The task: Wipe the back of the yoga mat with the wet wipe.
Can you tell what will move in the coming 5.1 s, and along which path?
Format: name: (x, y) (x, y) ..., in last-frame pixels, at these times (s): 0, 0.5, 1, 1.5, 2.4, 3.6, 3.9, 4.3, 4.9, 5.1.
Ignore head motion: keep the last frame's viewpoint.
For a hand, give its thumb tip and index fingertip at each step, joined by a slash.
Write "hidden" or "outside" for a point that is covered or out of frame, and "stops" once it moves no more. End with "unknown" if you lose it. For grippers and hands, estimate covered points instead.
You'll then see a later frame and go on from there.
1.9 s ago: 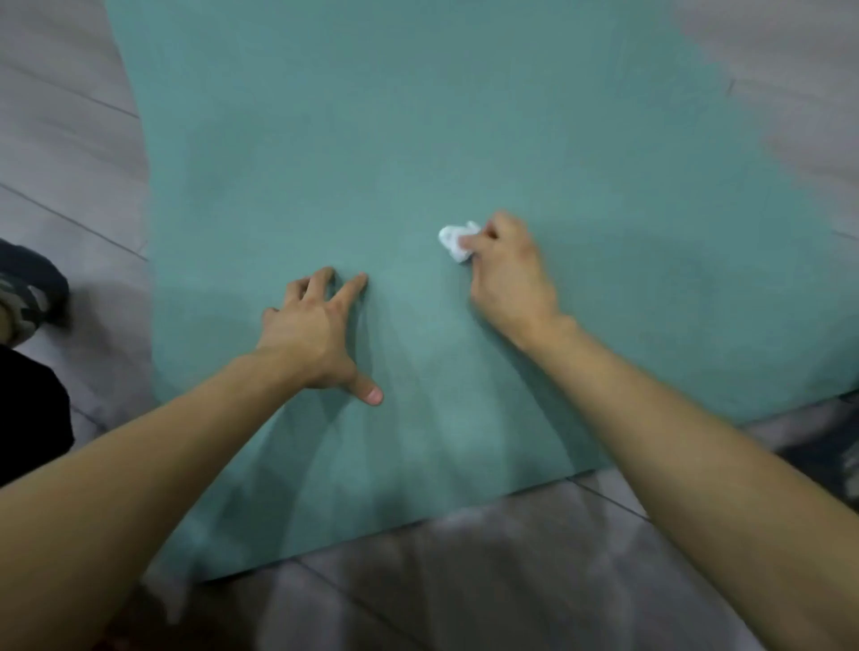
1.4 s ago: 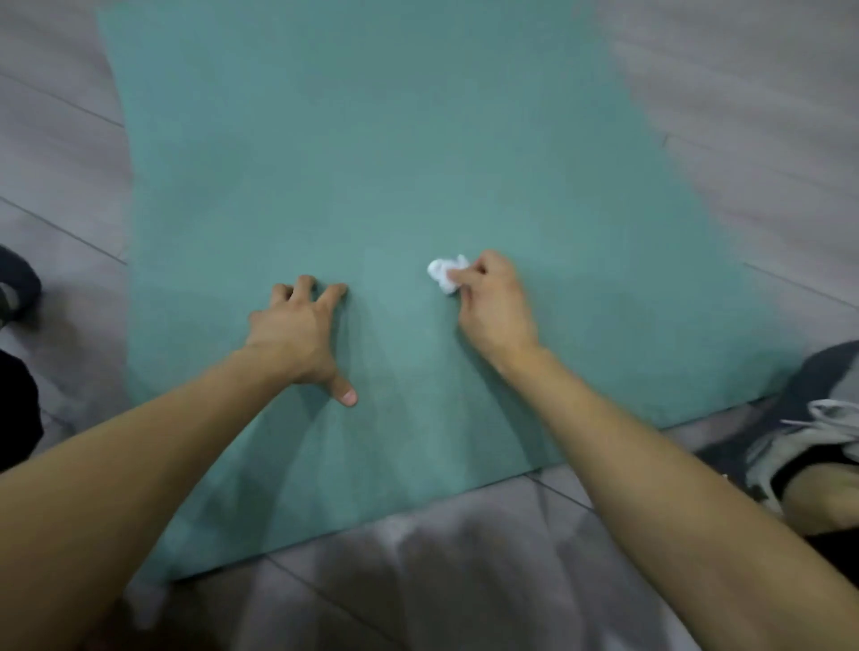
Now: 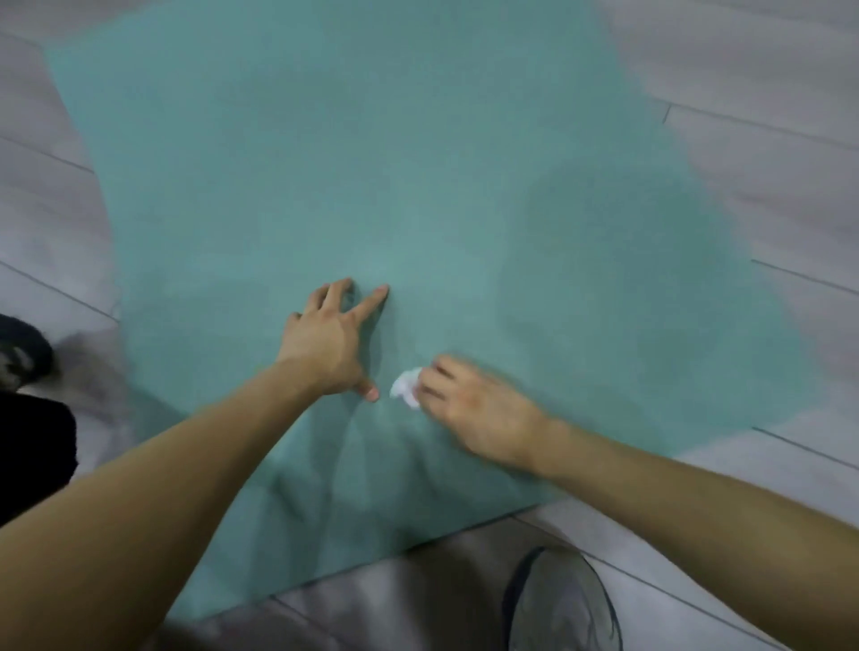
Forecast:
white wet wipe: (408, 388) (410, 379) (419, 379) (448, 328) (476, 332) (588, 181) (536, 358) (598, 180) (632, 157) (682, 314)
left hand: (388, 397)/(387, 274) (392, 397)/(387, 272) (392, 398)/(389, 273) (393, 400)/(390, 273) (446, 341)/(477, 237) (458, 346)/(485, 234) (514, 316)/(536, 214) (520, 318)/(566, 188) (519, 319)/(575, 191) (516, 318)/(575, 191)
right hand: (439, 396)/(421, 391) (431, 387)/(424, 389) (449, 381)/(435, 382) (468, 325)/(458, 328) (507, 342)/(489, 333) (610, 193)/(601, 196) (568, 379)/(541, 363) (625, 188)/(610, 190) (670, 163)/(656, 164) (710, 338)/(697, 322)

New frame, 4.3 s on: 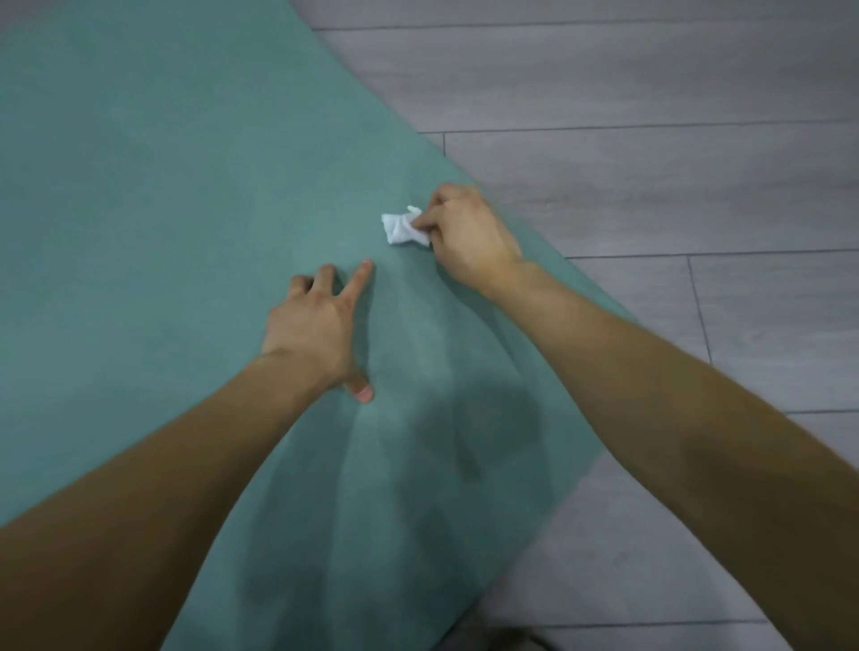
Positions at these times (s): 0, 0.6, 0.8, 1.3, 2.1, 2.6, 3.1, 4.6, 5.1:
white wet wipe: (404, 227) (428, 194) (529, 333) (495, 237) (432, 169) (412, 166) (392, 192) (326, 243) (339, 164)
left hand: (380, 404)/(371, 252) (380, 405)/(382, 251) (377, 403)/(382, 251) (381, 405)/(383, 251) (357, 322)/(319, 195) (355, 321)/(319, 192) (356, 321)/(319, 192) (299, 368)/(243, 233) (285, 395)/(235, 248)
right hand: (431, 228)/(421, 231) (462, 190)/(452, 192) (561, 347)/(544, 336) (523, 239)/(510, 239) (454, 187)/(443, 190) (428, 179)/(430, 182) (426, 209)/(412, 207) (349, 236)/(339, 242) (333, 180)/(349, 190)

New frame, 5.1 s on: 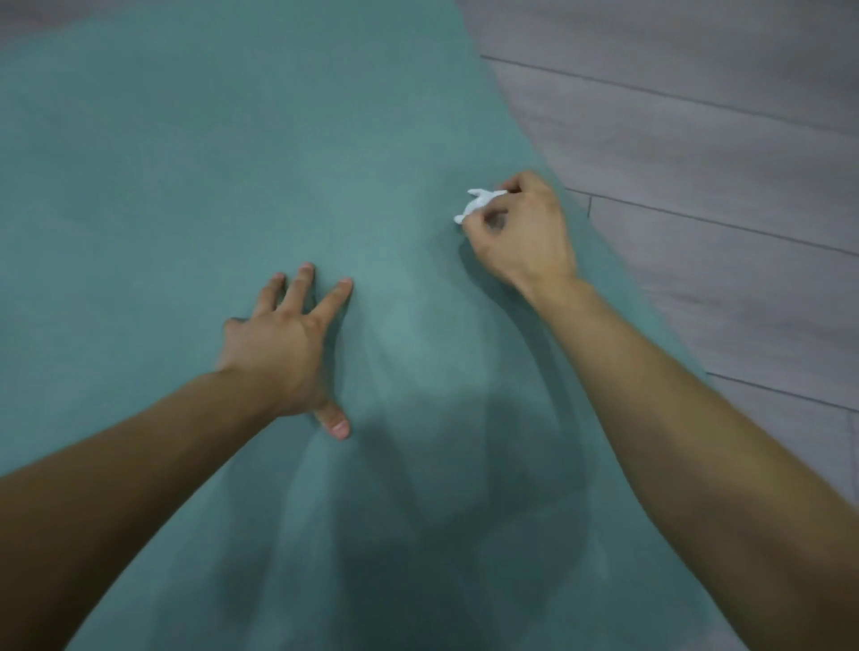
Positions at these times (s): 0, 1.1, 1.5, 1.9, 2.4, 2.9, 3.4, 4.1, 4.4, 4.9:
white wet wipe: (479, 203) (412, 338) (372, 392) (365, 297) (331, 359) (256, 439) (244, 397) (280, 328) (257, 289) (252, 259)
left hand: (361, 441)/(351, 264) (359, 443)/(353, 263) (357, 443)/(352, 266) (357, 436)/(336, 261) (339, 462)/(273, 301) (274, 511)/(224, 340) (200, 534)/(211, 349) (183, 534)/(166, 392) (160, 553)/(140, 396) (82, 585)/(94, 396)
right hand: (470, 218)/(478, 230) (441, 324)/(424, 331) (390, 393)/(382, 395) (378, 308)/(374, 303) (342, 361)/(339, 360) (270, 442)/(261, 439) (250, 398)/(262, 391) (293, 337)/(290, 335) (259, 286)/(279, 287) (269, 260)/(272, 258)

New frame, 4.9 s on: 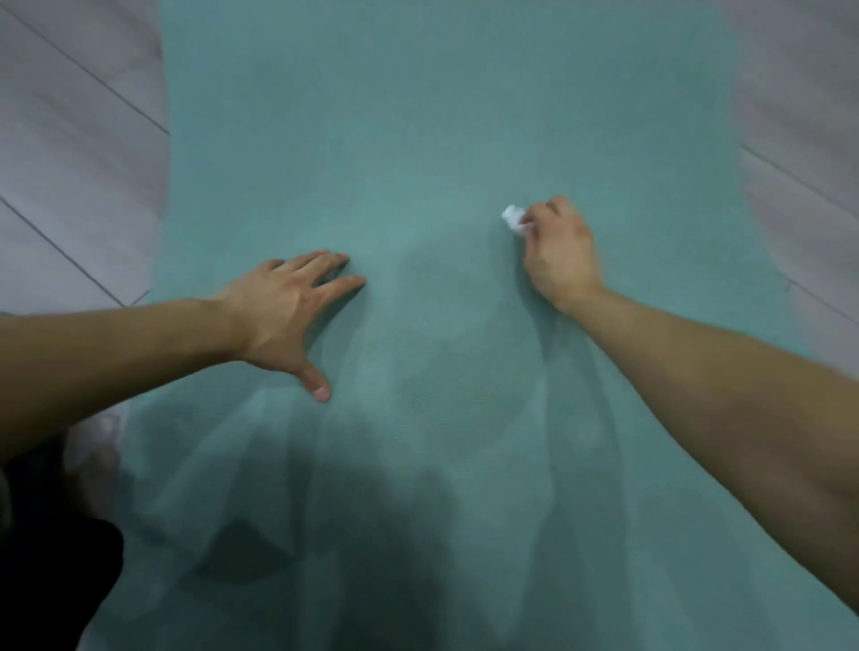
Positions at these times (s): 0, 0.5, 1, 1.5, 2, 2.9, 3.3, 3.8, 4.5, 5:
white wet wipe: (514, 219) (483, 220) (385, 253) (326, 339) (350, 357) (341, 259) (290, 290) (347, 206) (315, 182) (306, 167)
left hand: (341, 406)/(367, 272) (327, 404)/(340, 281) (272, 361)/(197, 275) (288, 369)/(220, 280) (321, 377)/(289, 273) (284, 367)/(278, 232) (284, 363)/(260, 225) (279, 361)/(241, 231) (194, 271)/(205, 181) (256, 136)/(279, 112)
right hand: (532, 225)/(526, 225) (493, 226)/(493, 230) (392, 263)/(390, 260) (337, 355)/(335, 352) (357, 348)/(368, 350) (345, 258)/(357, 261) (295, 288)/(310, 287) (367, 209)/(357, 206) (325, 173)/(338, 192) (331, 176)/(321, 168)

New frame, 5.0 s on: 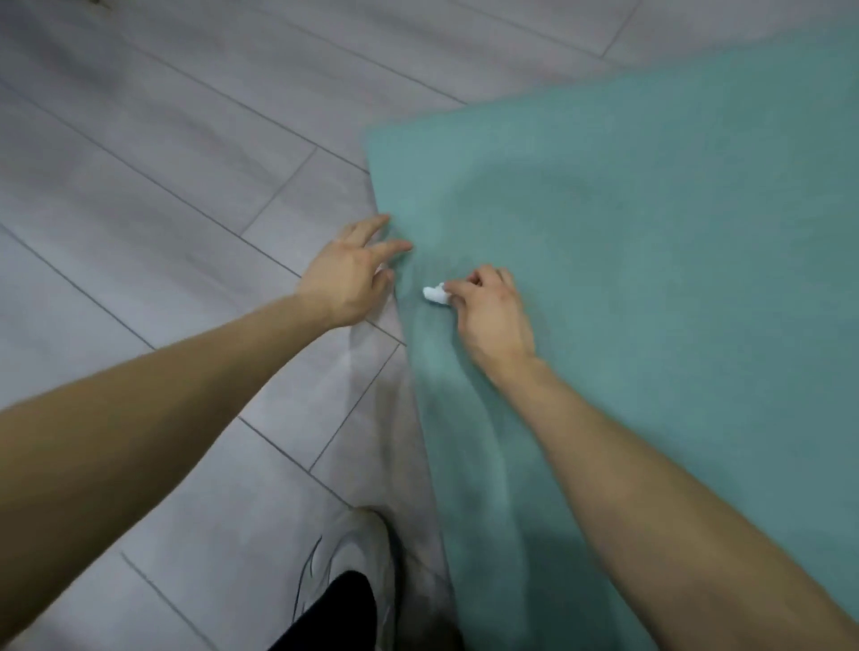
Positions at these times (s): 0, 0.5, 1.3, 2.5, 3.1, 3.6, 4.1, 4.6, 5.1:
white wet wipe: (436, 294) (421, 289) (442, 298) (435, 336) (521, 223) (552, 238) (556, 256) (537, 320) (568, 330)
left hand: (389, 275)/(404, 244) (412, 287)/(411, 249) (408, 288)/(408, 249) (405, 289)/(408, 253) (424, 286)/(440, 263) (493, 271)/(497, 249) (487, 275)/(495, 251) (490, 271)/(515, 247) (528, 320)/(561, 225)
right hand: (462, 301)/(449, 291) (442, 288)/(432, 285) (450, 303)/(445, 287) (438, 337)/(433, 336) (521, 229)/(516, 228) (556, 243)/(549, 245) (568, 270)/(553, 262) (557, 335)/(540, 329) (587, 353)/(565, 344)

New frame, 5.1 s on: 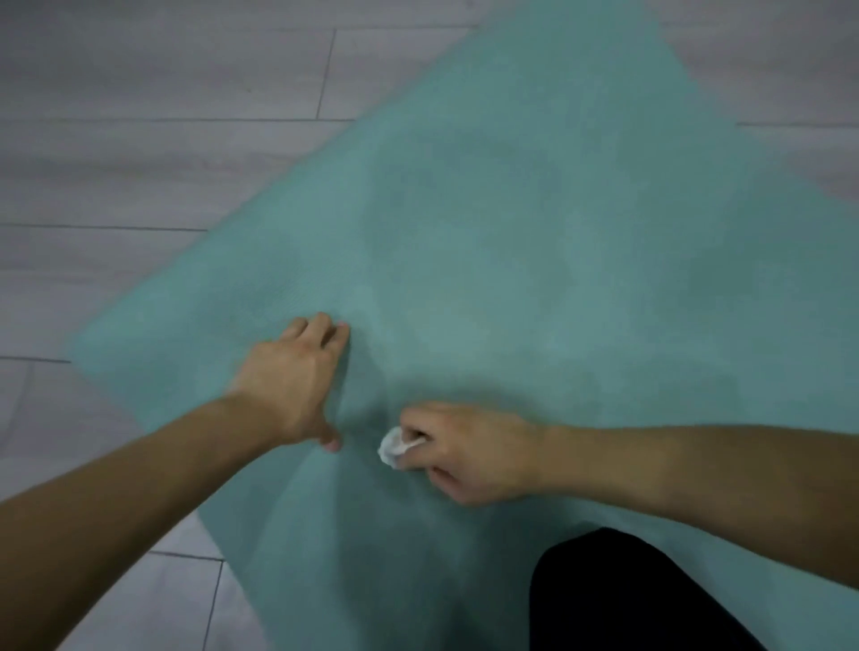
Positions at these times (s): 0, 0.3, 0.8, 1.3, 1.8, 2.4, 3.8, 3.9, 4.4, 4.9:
white wet wipe: (395, 447) (430, 242) (438, 266) (463, 308) (469, 307) (494, 333) (516, 200) (528, 172) (508, 212) (545, 259)
left hand: (351, 455)/(345, 321) (349, 455)/(346, 321) (348, 452)/(345, 322) (420, 253)/(422, 230) (419, 265)/(421, 235) (418, 257)/(413, 236) (452, 258)/(417, 236) (453, 258)/(416, 236) (452, 259)/(417, 236) (470, 217)/(458, 217)
right hand: (424, 465)/(399, 464) (438, 258)/(427, 258) (460, 283)/(439, 275) (485, 326)/(465, 317) (492, 319)/(467, 314) (516, 325)/(500, 331) (533, 195)/(511, 190) (540, 174)/(522, 170) (520, 214)/(505, 212) (560, 256)/(538, 257)

